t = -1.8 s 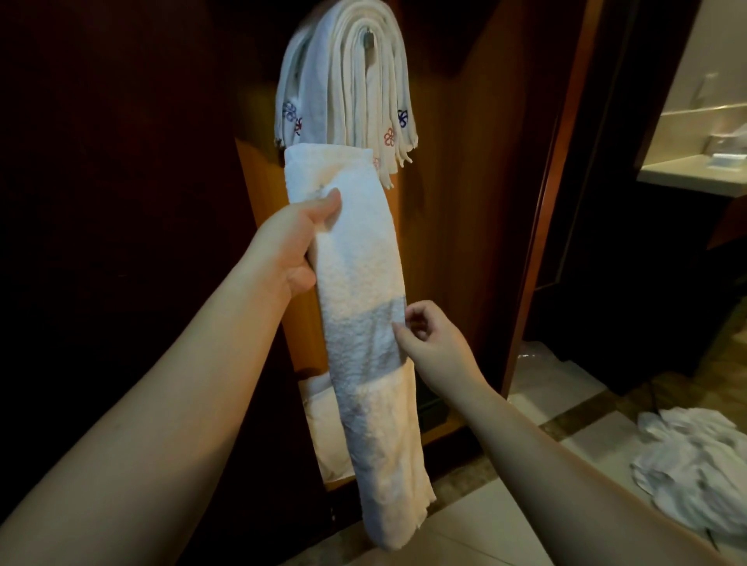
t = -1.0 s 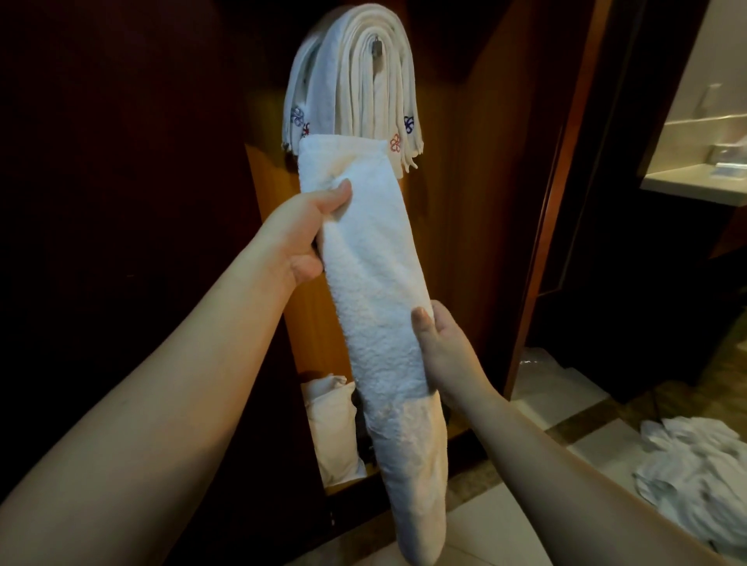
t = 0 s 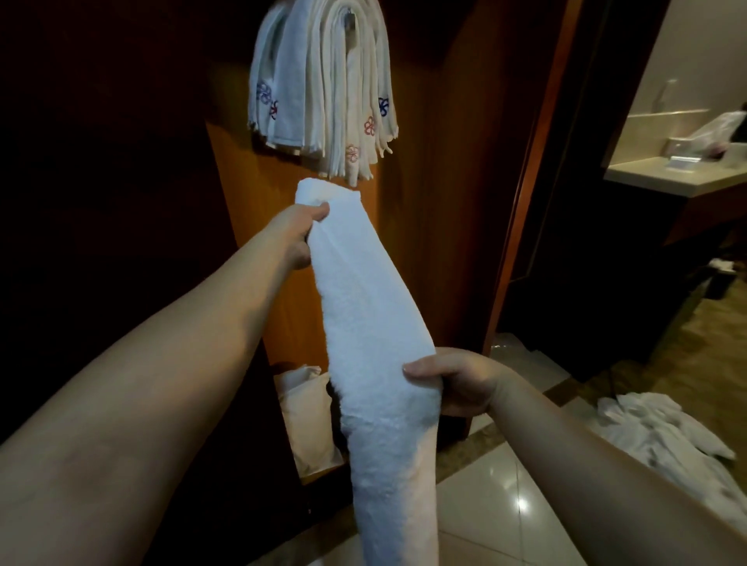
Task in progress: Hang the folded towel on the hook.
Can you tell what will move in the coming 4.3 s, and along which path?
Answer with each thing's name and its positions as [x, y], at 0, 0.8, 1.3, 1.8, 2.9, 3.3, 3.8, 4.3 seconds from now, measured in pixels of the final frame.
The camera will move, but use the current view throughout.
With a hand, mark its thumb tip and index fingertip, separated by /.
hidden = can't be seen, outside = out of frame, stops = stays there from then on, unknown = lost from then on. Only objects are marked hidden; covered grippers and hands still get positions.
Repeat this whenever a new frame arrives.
white towel with dark red flower: [383, 368] [404, 292] [408, 231] [423, 189] [442, 224] [453, 242] [437, 274] [419, 295]
left hand: [338, 211]/[326, 222] [377, 321]/[384, 312] [425, 282]/[373, 234] [392, 261]/[385, 257] [326, 292]/[327, 289] [302, 304]/[312, 296] [309, 318]/[312, 317] [313, 375]/[328, 362]
right hand: [401, 387]/[375, 375] [424, 221]/[403, 225] [370, 169]/[378, 203] [394, 182]/[406, 209] [475, 200]/[456, 226] [505, 215]/[488, 216] [498, 244]/[493, 239] [491, 252]/[481, 243]

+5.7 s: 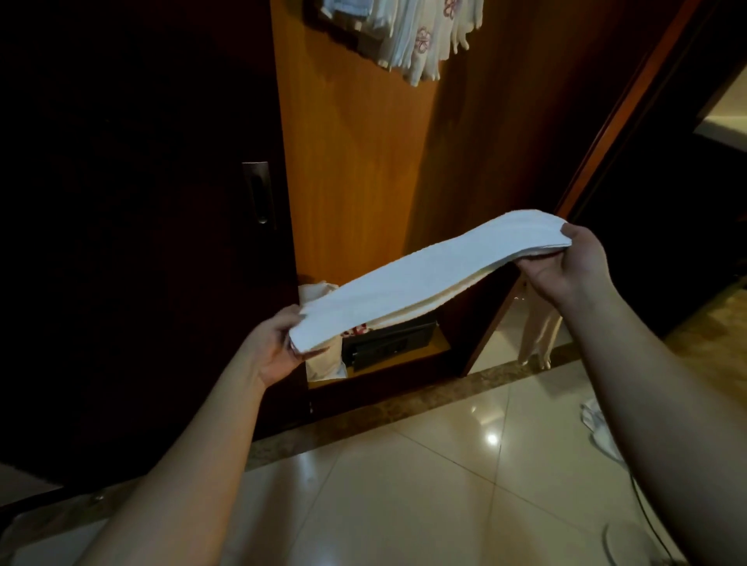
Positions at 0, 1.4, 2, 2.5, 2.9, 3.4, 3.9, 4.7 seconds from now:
white towel with dark red flower: [467, 254] outside outside outside outside outside outside outside
left hand: [308, 319]/[312, 313] outside/[541, 35] outside outside outside outside outside outside
right hand: [552, 230]/[537, 229] outside outside outside outside outside outside outside

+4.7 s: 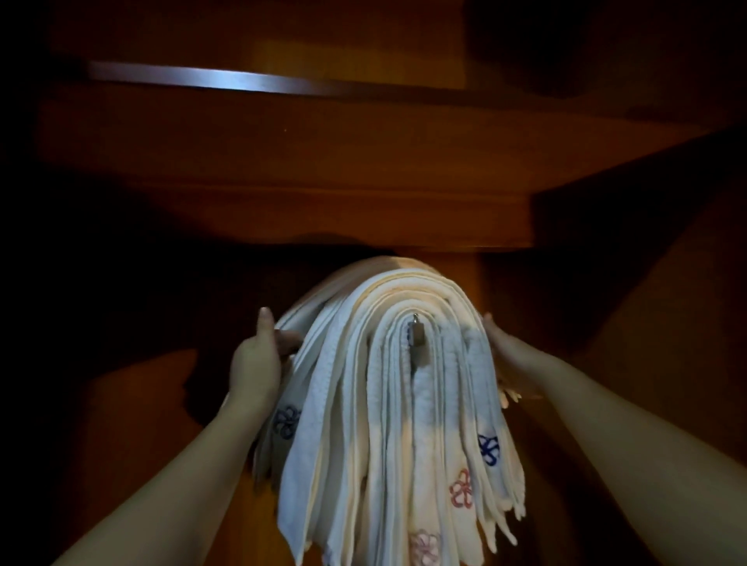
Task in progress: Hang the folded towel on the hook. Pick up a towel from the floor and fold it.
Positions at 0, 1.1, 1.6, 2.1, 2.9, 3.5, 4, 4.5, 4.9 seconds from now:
white towel with dark red flower: [338, 280] [262, 411] stops
left hand: [261, 310]/[304, 336] outside unknown
right hand: [482, 314]/[453, 349] outside unknown

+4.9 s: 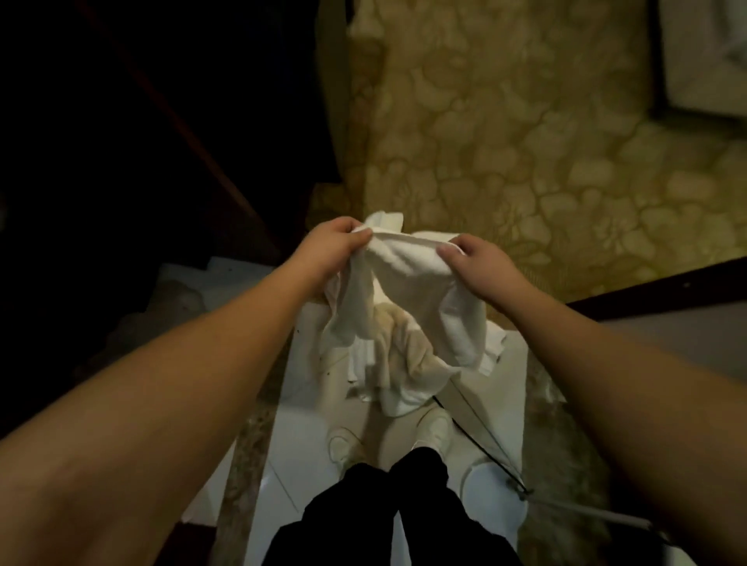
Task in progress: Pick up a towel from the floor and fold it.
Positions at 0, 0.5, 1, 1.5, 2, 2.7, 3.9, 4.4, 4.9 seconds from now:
white towel with bright red flower: [411, 286] [301, 312] hidden hidden hidden hidden hidden hidden hidden
left hand: [371, 233]/[368, 245] outside unknown
right hand: [440, 244]/[442, 256] [412, 271]/[440, 278] unknown

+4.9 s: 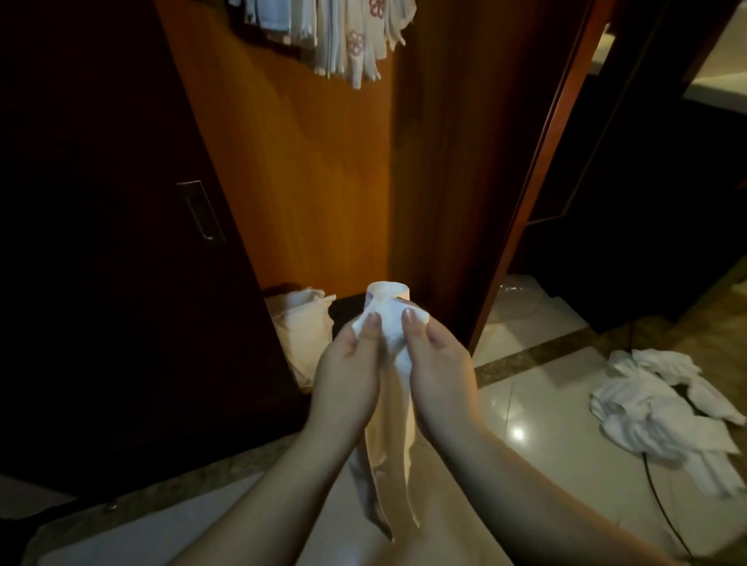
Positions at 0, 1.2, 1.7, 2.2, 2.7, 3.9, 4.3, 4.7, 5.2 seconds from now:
white towel with bright red flower: [391, 403] [418, 388] [439, 365] [416, 327] [427, 328] [397, 369] [409, 382] [410, 392] [414, 397]
left hand: [373, 315]/[390, 322] [388, 307]/[370, 281] [393, 291]/[390, 262] [387, 189]/[397, 193] [380, 159]/[385, 164] [363, 250]/[365, 266] [363, 296]/[381, 309] [399, 311]/[388, 306] [417, 329]/[415, 310]
right hand: [406, 310]/[384, 311] [456, 295]/[461, 248] [518, 255]/[499, 241] [541, 219]/[522, 214] [548, 177]/[507, 164] [438, 298]/[432, 290] [433, 317]/[433, 304] [418, 323]/[400, 347] [432, 324]/[410, 329]

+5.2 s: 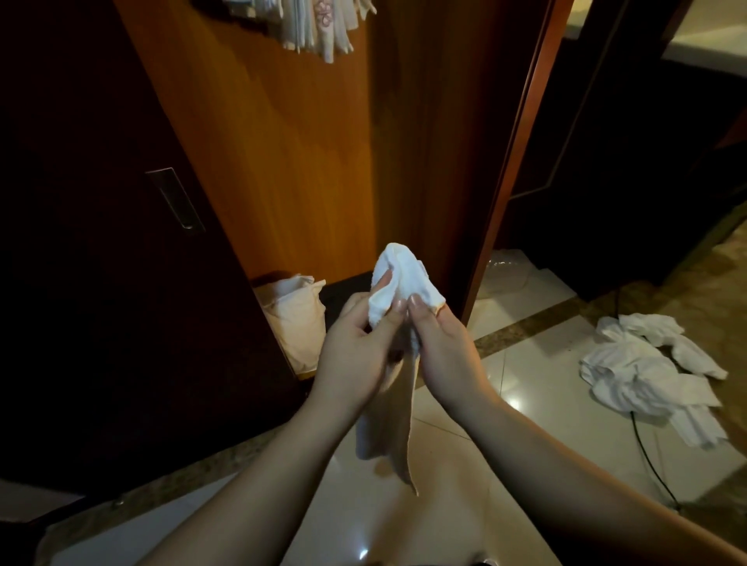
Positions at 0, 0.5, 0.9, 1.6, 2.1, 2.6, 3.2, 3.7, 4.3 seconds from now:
white towel with bright red flower: [399, 368] [396, 363] [395, 339] [386, 249] [381, 190] [373, 160] [394, 151] [412, 171] [409, 183]
left hand: [398, 301]/[397, 283] [388, 270]/[404, 283] [401, 245]/[377, 211] [375, 68]/[367, 50] outside outside outside outside outside
right hand: [412, 294]/[392, 302] [389, 327]/[376, 278] [396, 222]/[390, 182] [389, 236]/[405, 199] [413, 163]/[382, 179] [406, 126]/[388, 160] [428, 122]/[434, 128] [419, 205]/[407, 187] [416, 204]/[409, 209]

